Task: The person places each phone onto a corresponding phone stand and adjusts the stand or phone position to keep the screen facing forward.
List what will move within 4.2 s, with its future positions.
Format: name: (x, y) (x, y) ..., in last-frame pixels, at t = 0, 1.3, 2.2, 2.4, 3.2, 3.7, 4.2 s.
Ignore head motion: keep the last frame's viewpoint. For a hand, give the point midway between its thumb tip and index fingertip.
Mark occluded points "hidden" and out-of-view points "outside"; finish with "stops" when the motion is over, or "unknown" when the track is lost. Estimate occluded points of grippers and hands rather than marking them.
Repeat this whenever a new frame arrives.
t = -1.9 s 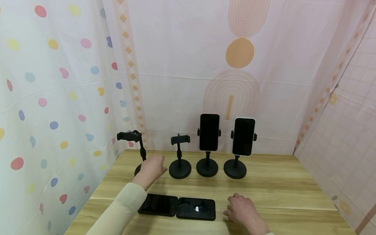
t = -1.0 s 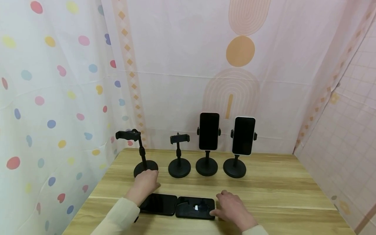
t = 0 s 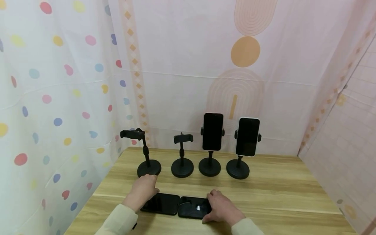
left hand: (149, 187) (148, 188) (150, 188) (150, 188) (151, 187) (153, 179) (157, 164)

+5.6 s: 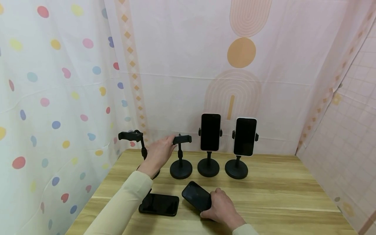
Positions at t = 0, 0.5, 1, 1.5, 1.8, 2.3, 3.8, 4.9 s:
black smartphone: (199, 198) (197, 195) (197, 194) (195, 190) (195, 185) (193, 179) (184, 161) (179, 149)
short black phone stand: (180, 160) (180, 161) (177, 163) (176, 164) (175, 164) (175, 164) (173, 169) (173, 171)
left hand: (167, 142) (166, 144) (163, 146) (163, 146) (163, 146) (162, 147) stops
right hand: (197, 204) (195, 202) (195, 202) (193, 197) (191, 193) (187, 183) (177, 169) (170, 158)

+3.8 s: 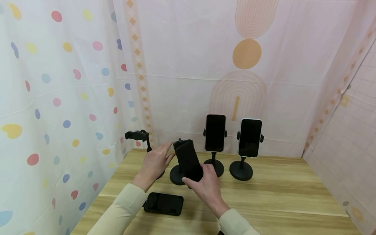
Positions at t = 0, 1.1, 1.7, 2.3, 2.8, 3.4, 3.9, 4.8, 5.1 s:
black smartphone: (189, 161) (184, 149) (184, 146) stops
right hand: (182, 169) (175, 157) (174, 154) (173, 154) (175, 153) (176, 152) (175, 152) (182, 142) (181, 141)

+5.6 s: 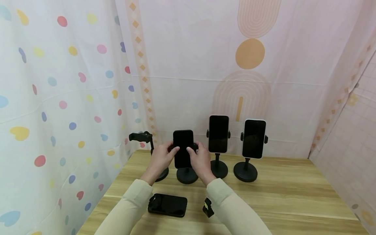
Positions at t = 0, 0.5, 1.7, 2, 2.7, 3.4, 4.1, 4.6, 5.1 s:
left hand: (169, 148) (169, 147) (172, 143) (172, 142) (172, 141) (173, 143) (172, 146) (170, 149) (168, 152)
right hand: (182, 144) (182, 145) (185, 143) (186, 144) (185, 147) (188, 154) (192, 157) (196, 159) (199, 162)

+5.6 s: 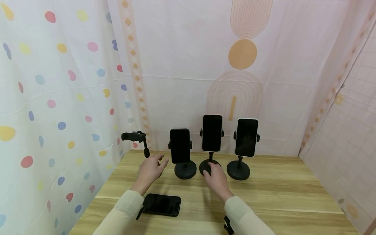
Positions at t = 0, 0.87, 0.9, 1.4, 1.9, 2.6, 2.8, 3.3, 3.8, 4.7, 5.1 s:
tall black phone stand: (146, 151) (146, 151) (146, 151) (146, 151) (146, 151) (146, 151) (146, 151) (146, 151) (147, 152) (152, 156) (158, 159)
left hand: (159, 157) (153, 176) (153, 176) (149, 178) (144, 175) (138, 158) (139, 153) (142, 151) (141, 153) (147, 153) (151, 157)
right hand: (197, 165) (207, 179) (208, 180) (214, 193) (222, 210) (230, 216) (231, 215) (234, 213) stops

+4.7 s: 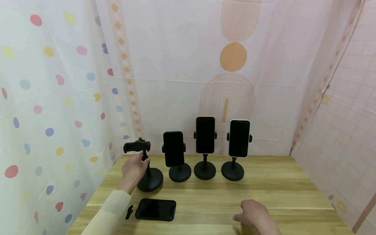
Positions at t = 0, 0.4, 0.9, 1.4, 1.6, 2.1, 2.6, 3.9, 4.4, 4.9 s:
tall black phone stand: (146, 160) (151, 163) (159, 166) (172, 169) (180, 170) (190, 169) (195, 168) (197, 173) stops
left hand: (140, 158) (145, 161) (153, 166) (166, 168) (173, 169) (183, 166) (187, 165) (187, 170) (190, 166) (190, 165)

